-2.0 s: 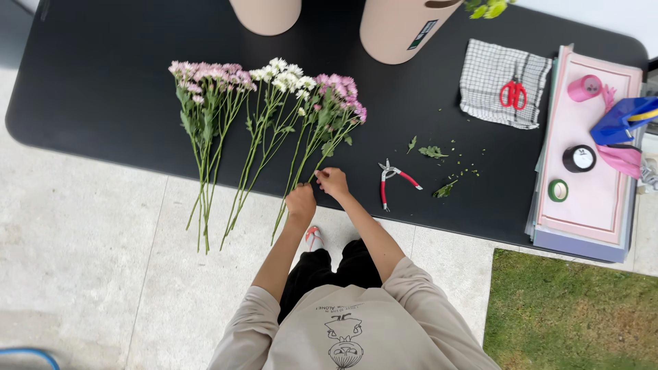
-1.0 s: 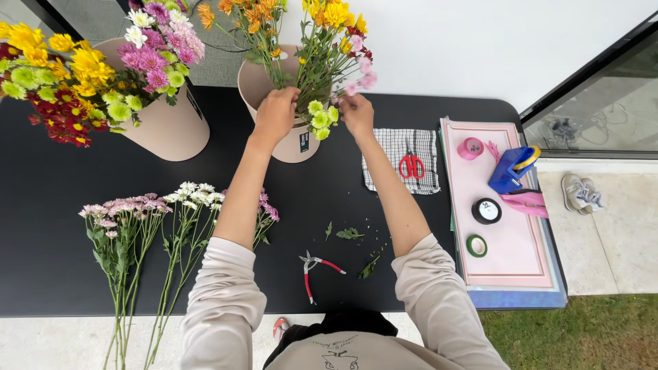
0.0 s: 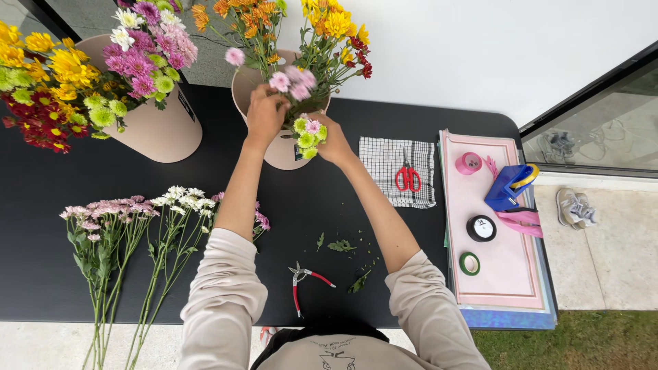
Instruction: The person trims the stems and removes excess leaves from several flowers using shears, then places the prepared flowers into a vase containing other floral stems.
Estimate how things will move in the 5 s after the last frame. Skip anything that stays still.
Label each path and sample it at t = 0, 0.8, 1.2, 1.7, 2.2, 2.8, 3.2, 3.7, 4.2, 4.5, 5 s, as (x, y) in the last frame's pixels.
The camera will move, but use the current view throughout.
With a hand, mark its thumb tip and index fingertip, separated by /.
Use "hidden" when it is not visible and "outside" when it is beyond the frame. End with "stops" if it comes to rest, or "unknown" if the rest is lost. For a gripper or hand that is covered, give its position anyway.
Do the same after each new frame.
pale pink chrysanthemum stem: (285, 90) (233, 64) (187, 51) (178, 63) (247, 116) (230, 133) (202, 223) outside outside outside outside
lime green chrysanthemum stem: (309, 137) (344, 103) (366, 74) (365, 86) (365, 86) (365, 86) (365, 86) (365, 86) hidden hidden hidden
left hand: (285, 105)/(284, 106) (235, 61)/(238, 51) (183, 38)/(141, 11) (184, 51)/(191, 37) (245, 117)/(218, 82) (238, 190)/(227, 170) (234, 238)/(218, 216) outside outside outside outside
right hand: (304, 136)/(305, 117) (322, 105)/(321, 101) (340, 86)/(346, 88) (320, 119)/(332, 125) (270, 116)/(268, 112) (271, 126)/(263, 122) (228, 173)/(226, 175) outside outside outside outside

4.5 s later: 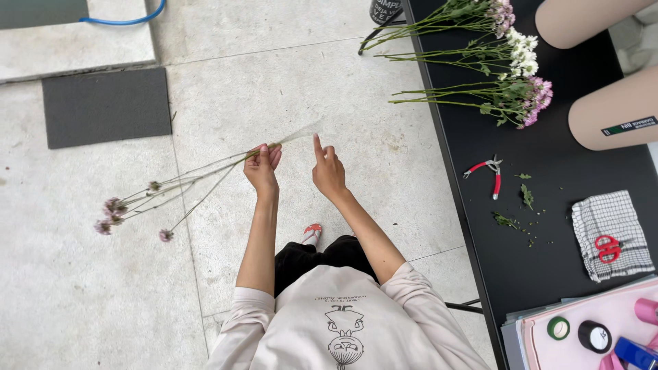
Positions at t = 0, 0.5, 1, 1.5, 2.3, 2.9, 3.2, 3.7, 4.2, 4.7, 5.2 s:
pale pink chrysanthemum stem: (208, 173) (193, 187) (192, 179) (200, 166) (301, 118) (453, 128) (484, 123) (514, 96) (518, 95) (516, 99) (516, 102)
red-handled pruning shears: (488, 172) (488, 172) (488, 172) (488, 172) (488, 172) (488, 172) (488, 172) (493, 184) (529, 201) stops
left hand: (264, 147)/(265, 145) (251, 153)/(253, 152) (259, 151)/(261, 154) (256, 147)/(257, 153) (364, 144)/(359, 150) (497, 172)/(499, 172) (528, 166)/(527, 165) (553, 152)/(555, 152) (543, 154)/(546, 153) (537, 156)/(540, 156) (536, 162)/(539, 161)
right hand: (320, 167)/(315, 136) (314, 175)/(310, 147) (319, 177)/(319, 150) (329, 171)/(338, 139) (410, 172)/(408, 170) (484, 211)/(489, 211) (465, 183)/(502, 178) (470, 193)/(490, 193) (507, 197)/(514, 195) stops

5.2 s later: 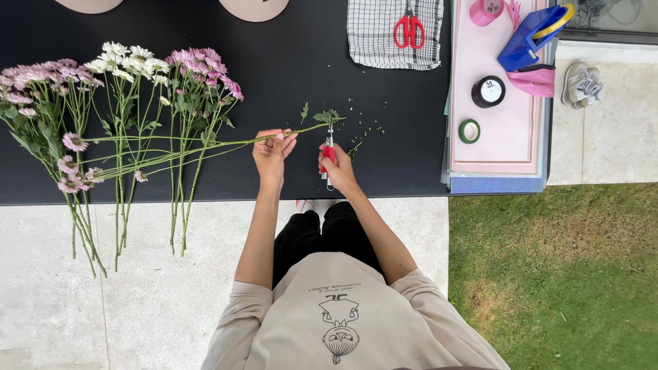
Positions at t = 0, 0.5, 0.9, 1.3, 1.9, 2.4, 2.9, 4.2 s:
pale pink chrysanthemum stem: (195, 150) (189, 143) (175, 123) (178, 122) (179, 119) (189, 124) (199, 120) (200, 99)
red-handled pruning shears: (329, 151) (337, 149) (340, 146) (342, 143) (354, 133) (330, 142) (333, 142) (338, 147)
left hand: (282, 133)/(282, 130) (280, 134)/(278, 130) (277, 129)/(275, 128) (277, 128)/(274, 126) (282, 127)/(280, 125) (296, 126)/(296, 124) (302, 128)/(302, 126) (307, 131)/(308, 128)
right hand: (319, 158)/(318, 149) (333, 161)/(334, 139) (335, 158)/(344, 129) (341, 151)/(347, 128) (349, 139)/(363, 126) (321, 151)/(333, 124) (328, 150)/(337, 127) (330, 158)/(341, 134)

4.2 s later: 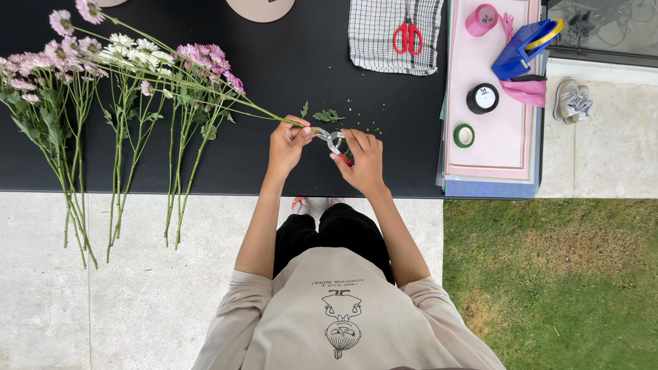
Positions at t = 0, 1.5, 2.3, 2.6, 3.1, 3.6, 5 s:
pale pink chrysanthemum stem: (206, 90) (247, 64) (305, 89) (318, 97) (264, 115) (207, 128) (58, 118)
red-handled pruning shears: (338, 145) (358, 153) (366, 154) stops
left hand: (308, 127)/(309, 125) (290, 145)/(295, 135) (305, 169)/(310, 159) (313, 175)/(318, 165) (275, 199)/(277, 186) (207, 194)/(202, 178) (88, 206)/(84, 187)
right hand: (330, 154)/(341, 132) (350, 159)/(369, 146) (322, 123)/(320, 113) (317, 124)/(314, 122) (328, 130)/(332, 128) (281, 155)/(274, 150) (219, 188)/(212, 185)

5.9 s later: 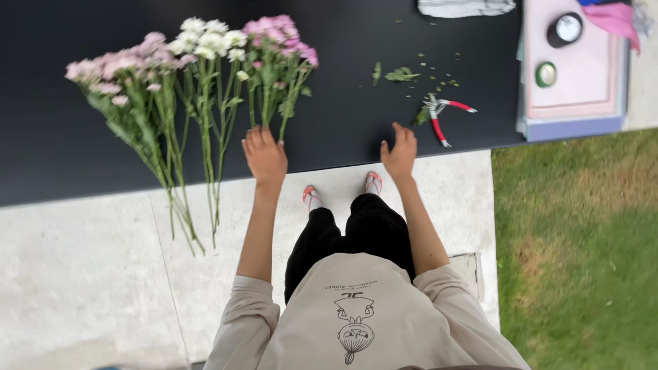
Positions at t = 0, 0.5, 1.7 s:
red-handled pruning shears: (441, 113) (431, 113) (422, 74)
left hand: (282, 143)/(265, 127) (411, 143)/(409, 135) (425, 84)/(439, 70)
right hand: (384, 142)/(393, 122) (445, 116)/(454, 95) (425, 26)/(427, 3)

